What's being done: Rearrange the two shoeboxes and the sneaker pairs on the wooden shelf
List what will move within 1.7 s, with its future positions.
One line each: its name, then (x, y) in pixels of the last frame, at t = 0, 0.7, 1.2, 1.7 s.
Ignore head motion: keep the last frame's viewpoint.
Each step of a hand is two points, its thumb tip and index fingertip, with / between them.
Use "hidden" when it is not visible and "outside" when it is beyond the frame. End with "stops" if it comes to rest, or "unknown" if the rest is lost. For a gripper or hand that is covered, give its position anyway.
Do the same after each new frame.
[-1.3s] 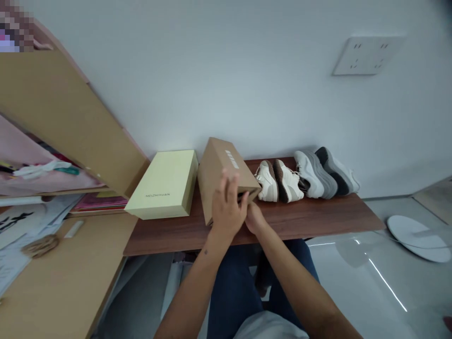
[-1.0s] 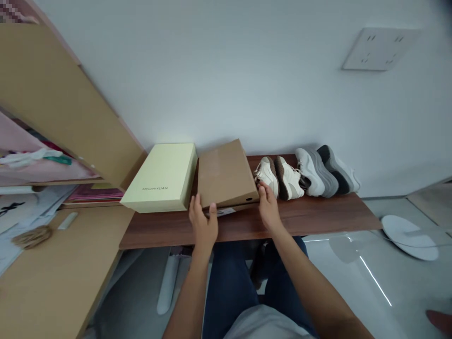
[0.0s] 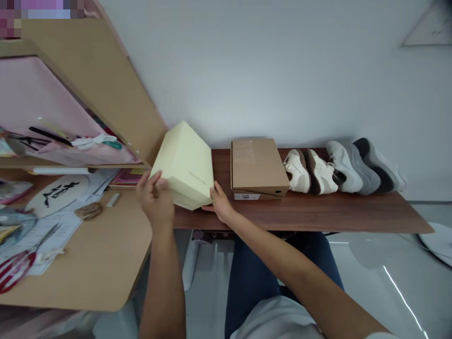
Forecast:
pale yellow shoebox: (184, 167) (202, 174) (201, 173) (198, 162)
left hand: (167, 182)/(166, 173) (189, 196)/(176, 187) unknown
right hand: (210, 188)/(211, 181) (223, 206)/(225, 198) (213, 198)/(217, 190) (206, 195)/(214, 189)

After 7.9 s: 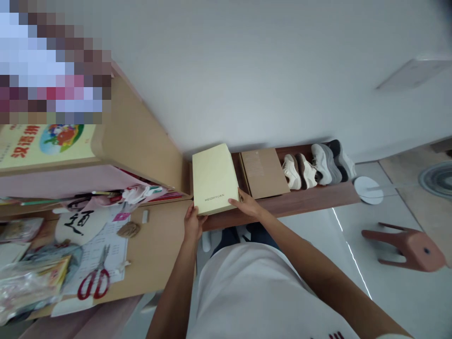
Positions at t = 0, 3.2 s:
brown cardboard shoebox: (263, 173) (258, 166)
left hand: (198, 206)/(196, 202) (252, 180)/(251, 182)
right hand: (228, 200)/(230, 190) (271, 180)/(269, 175)

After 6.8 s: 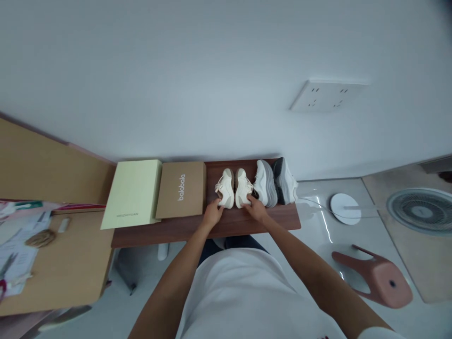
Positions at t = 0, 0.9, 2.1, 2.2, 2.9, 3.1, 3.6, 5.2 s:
left hand: (225, 207)/(223, 203) (224, 202)/(228, 200) (259, 205)/(259, 201) (260, 205)/(259, 201) (270, 202)/(270, 199) stops
right hand: (243, 205)/(244, 201) (235, 201)/(237, 198) (287, 200)/(288, 196) (288, 200)/(289, 196) (286, 199)/(285, 195) (284, 198)/(282, 195) (282, 198)/(281, 194) (133, 221)/(151, 207)

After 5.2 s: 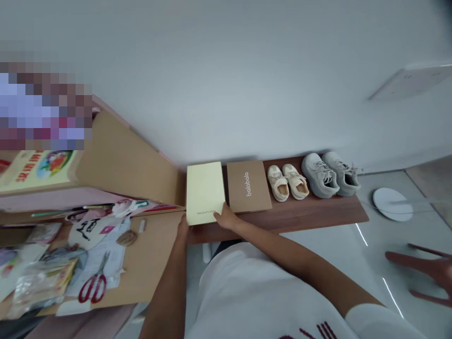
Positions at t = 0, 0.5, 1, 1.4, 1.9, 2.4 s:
pale yellow shoebox: (206, 192) (196, 195) (205, 191) stops
right hand: (214, 214)/(222, 202) (208, 207)/(205, 209) (218, 215)/(217, 209) (262, 204)/(267, 194) unknown

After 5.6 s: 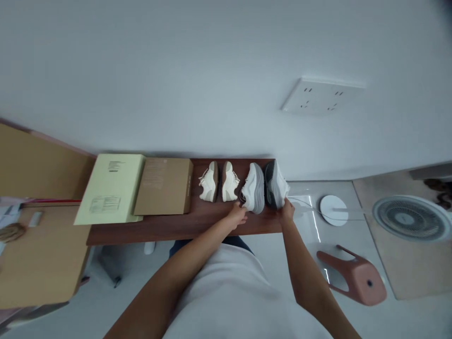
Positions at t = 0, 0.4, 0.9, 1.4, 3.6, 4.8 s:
brown cardboard shoebox: (164, 186) (164, 186) (173, 188) stops
pale yellow shoebox: (112, 188) (112, 188) (112, 188) (112, 189) (129, 191) (112, 190)
left hand: (248, 209)/(244, 205) (171, 225)/(176, 222) (160, 217)/(151, 202) (117, 217)/(120, 199) (83, 202)/(108, 202) (77, 212)/(85, 201)
right hand: (286, 197)/(286, 197) (250, 210)/(258, 201) (173, 216)/(180, 202) (148, 217)/(156, 202) (131, 202)/(133, 201) (79, 219)/(117, 192)

